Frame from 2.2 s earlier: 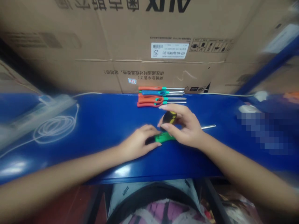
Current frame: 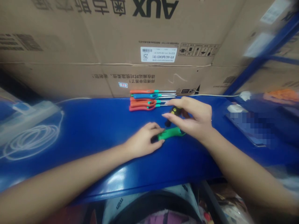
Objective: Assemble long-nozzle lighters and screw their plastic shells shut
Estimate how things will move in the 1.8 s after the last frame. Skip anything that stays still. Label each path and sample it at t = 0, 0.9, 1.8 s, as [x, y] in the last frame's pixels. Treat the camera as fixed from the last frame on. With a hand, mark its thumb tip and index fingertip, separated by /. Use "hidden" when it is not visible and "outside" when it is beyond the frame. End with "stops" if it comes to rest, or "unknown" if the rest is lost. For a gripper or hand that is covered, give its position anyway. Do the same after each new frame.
right hand: [166, 114]/[162, 105] [173, 106]/[161, 97] [168, 116]/[161, 110]

